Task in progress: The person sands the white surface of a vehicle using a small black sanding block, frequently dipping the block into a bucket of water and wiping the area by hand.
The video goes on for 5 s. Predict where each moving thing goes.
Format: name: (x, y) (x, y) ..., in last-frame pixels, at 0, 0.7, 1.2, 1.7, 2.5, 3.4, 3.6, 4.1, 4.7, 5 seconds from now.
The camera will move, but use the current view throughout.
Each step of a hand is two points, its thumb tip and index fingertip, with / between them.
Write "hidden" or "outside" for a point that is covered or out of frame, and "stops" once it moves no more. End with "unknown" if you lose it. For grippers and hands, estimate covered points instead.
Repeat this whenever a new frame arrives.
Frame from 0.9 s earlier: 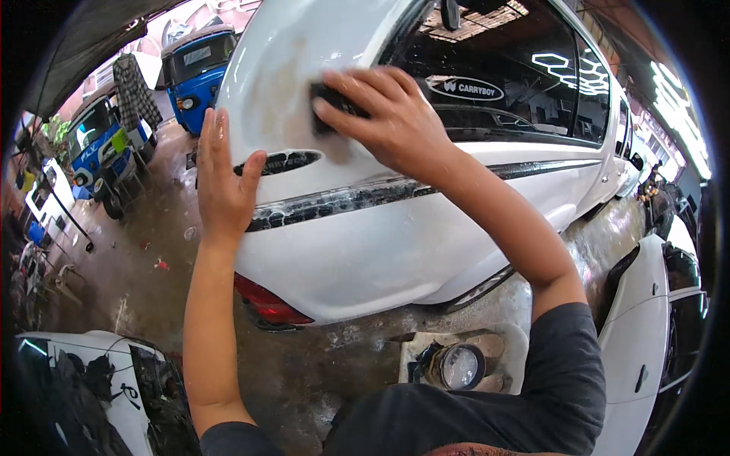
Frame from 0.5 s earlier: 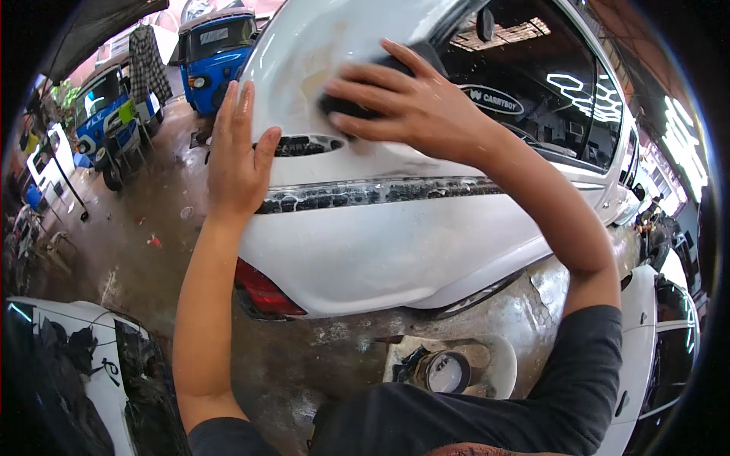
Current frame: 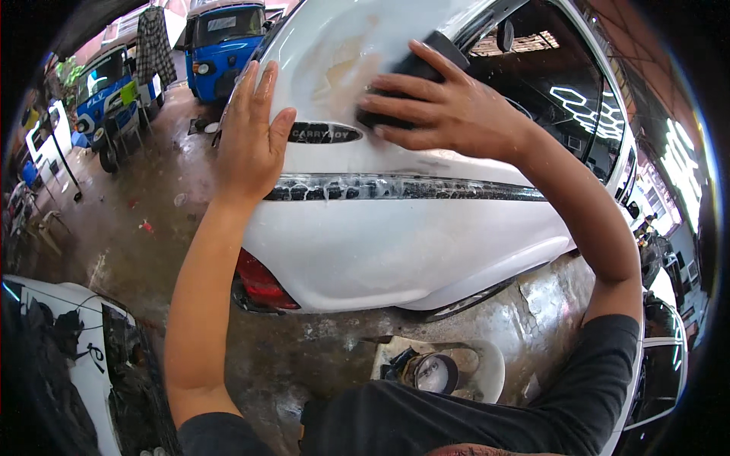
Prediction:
black sanding block: (408, 82) (426, 157) (399, 142) (410, 147) (420, 159) (422, 165) (424, 165) (448, 167) (406, 158) (456, 167)
right hand: (411, 123)/(373, 131) (432, 172)/(407, 162) (407, 167)/(384, 152) (417, 171)/(397, 155) (426, 179)/(403, 170) (413, 184)/(390, 178) (423, 184)/(400, 180) (444, 184)/(425, 181) (411, 178)/(384, 178) (444, 183)/(429, 179)

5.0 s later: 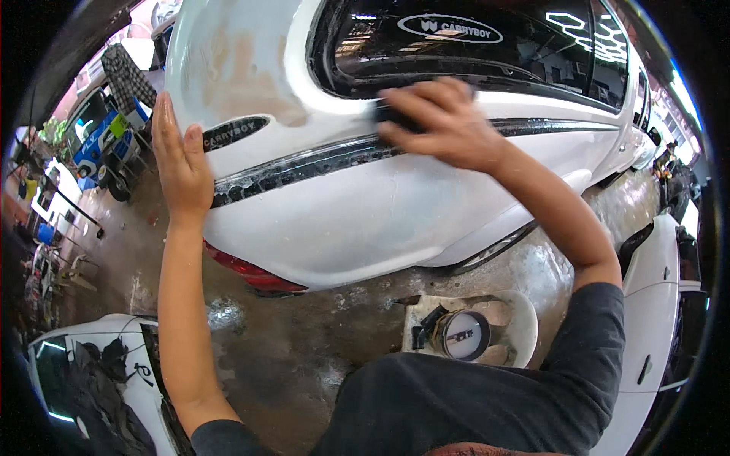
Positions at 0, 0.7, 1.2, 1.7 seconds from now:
black sanding block: (408, 113) (404, 110) (411, 112) (466, 323)
left hand: (190, 126)/(166, 96) (191, 129)/(165, 100) (185, 129)/(162, 100) (340, 284)/(327, 250)
right hand: (403, 134)/(375, 137) (406, 130)/(379, 131) (413, 129)/(386, 132) (462, 329)/(468, 318)

